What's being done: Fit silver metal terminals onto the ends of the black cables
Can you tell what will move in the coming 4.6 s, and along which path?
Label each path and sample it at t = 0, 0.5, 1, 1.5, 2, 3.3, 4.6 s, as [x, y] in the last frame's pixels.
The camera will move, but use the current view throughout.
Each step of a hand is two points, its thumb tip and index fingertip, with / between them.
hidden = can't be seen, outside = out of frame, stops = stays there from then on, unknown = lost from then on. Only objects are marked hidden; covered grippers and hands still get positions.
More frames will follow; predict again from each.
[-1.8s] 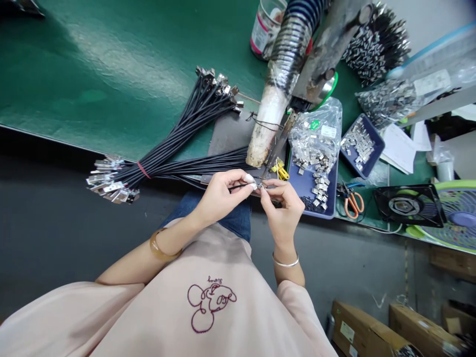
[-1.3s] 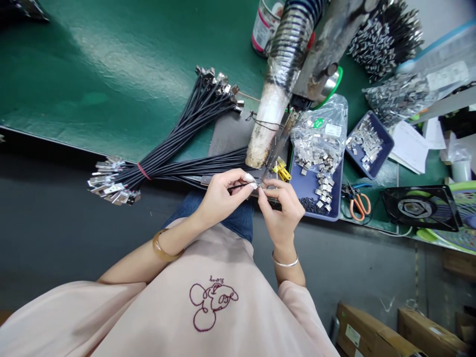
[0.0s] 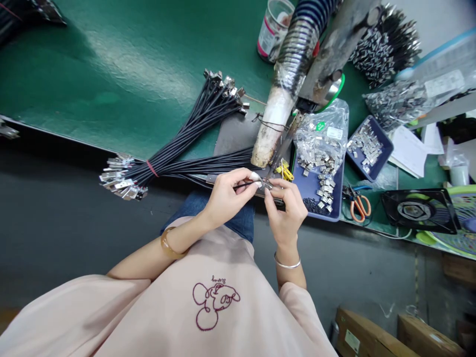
silver metal terminal: [266, 184] [266, 185] [266, 200] [267, 200] [269, 200] [270, 191] [265, 187]
left hand: [258, 185]/[258, 185] [257, 187]/[257, 188] [258, 198]/[250, 211] [258, 203]/[258, 207] [260, 199]/[254, 208] [259, 197]/[258, 199] [262, 187]/[259, 189]
right hand: [268, 192]/[267, 196] [268, 194]/[266, 198] [274, 195]/[275, 198] [275, 204]/[272, 205] [294, 194]/[294, 196] [268, 194]/[267, 204] [270, 189]/[272, 195]

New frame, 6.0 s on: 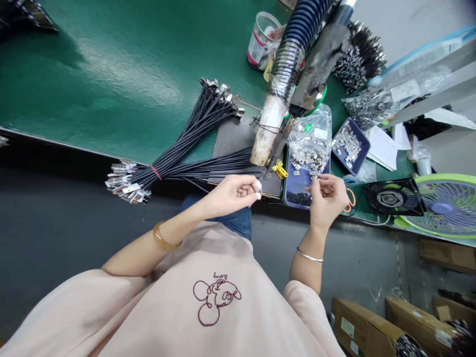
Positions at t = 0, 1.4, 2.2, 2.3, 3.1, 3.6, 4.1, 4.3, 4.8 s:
silver metal terminal: [315, 178] [261, 189] [268, 183] [268, 184] [266, 185] [274, 186] [280, 189] [280, 186] [283, 183]
left hand: [258, 200]/[258, 201] [265, 201]/[258, 206] [265, 188]/[262, 190] [265, 188]/[261, 189] [266, 191]/[263, 191] [260, 190]/[257, 192] [260, 206]/[258, 213] [258, 202]/[255, 211] [259, 184]/[253, 183]
right hand: [313, 179]/[316, 187] [266, 197]/[263, 196] [272, 193]/[271, 192] [273, 194]/[272, 193] [267, 197]/[271, 198] [274, 190]/[274, 192] [282, 191]/[282, 197] [279, 186]/[278, 194] [282, 190]/[281, 194]

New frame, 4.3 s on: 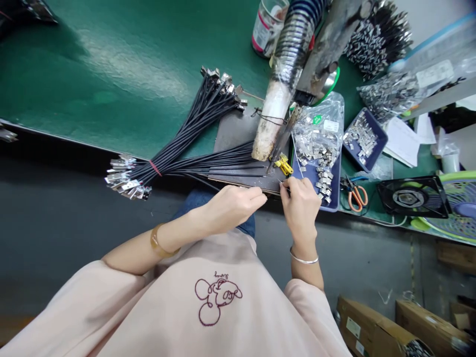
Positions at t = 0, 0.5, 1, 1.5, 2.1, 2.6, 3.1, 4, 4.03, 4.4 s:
silver metal terminal: [283, 182] [287, 180] [283, 184] [269, 184] [268, 175] stops
left hand: [259, 199]/[256, 208] [259, 180]/[254, 179] [263, 183]/[259, 182] [266, 187]/[263, 188] [265, 177]/[261, 185] stops
right hand: [282, 182]/[281, 191] [286, 186]/[284, 191] [285, 186]/[286, 193] [273, 190]/[273, 191] [270, 185]/[269, 189] [269, 186]/[267, 189] [269, 185]/[268, 189] stops

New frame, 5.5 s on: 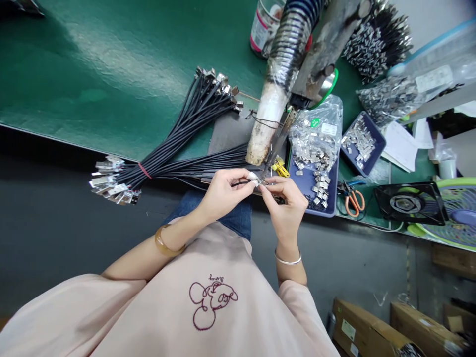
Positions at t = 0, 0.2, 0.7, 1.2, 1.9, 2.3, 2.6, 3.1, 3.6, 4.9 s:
black cable: [196, 185] [196, 185] [198, 186] [190, 195] [194, 194] [199, 191] [195, 188] [196, 190] [194, 189] [198, 190]
silver metal terminal: [263, 182] [263, 179] [263, 182] [257, 215] [259, 198] [265, 213] [262, 202] [265, 204] [264, 192] [265, 189]
left hand: [258, 186]/[257, 185] [258, 183]/[258, 182] [258, 185]/[257, 185] [248, 219]/[250, 220] [246, 207]/[252, 206] [258, 210]/[257, 215] [258, 203]/[252, 204] [260, 205]/[256, 206] [255, 197]/[253, 197] [252, 198]/[248, 201]
right hand: [264, 187]/[264, 192] [264, 184]/[262, 189] [264, 189]/[263, 194] [262, 205]/[267, 208] [260, 208]/[257, 213] [297, 195]/[297, 197] [297, 198]/[296, 200] [301, 199]/[303, 200] [314, 188]/[312, 190] [266, 193]/[261, 200]

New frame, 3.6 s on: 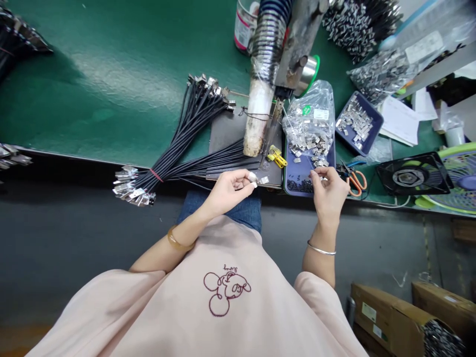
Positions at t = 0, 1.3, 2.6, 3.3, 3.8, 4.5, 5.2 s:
silver metal terminal: [264, 180] [264, 178] [264, 179] [260, 171] [262, 177] hidden hidden
left hand: [257, 187]/[254, 187] [254, 188]/[251, 191] [258, 181]/[257, 184] [257, 173]/[255, 177] [256, 179]/[254, 183] [248, 170]/[250, 173] [260, 181]/[257, 181]
right hand: [312, 173]/[311, 175] [266, 181]/[263, 189] [274, 184]/[275, 185] [266, 175]/[266, 178] [272, 182]/[271, 184] [298, 162]/[300, 166] [273, 183]/[272, 183]

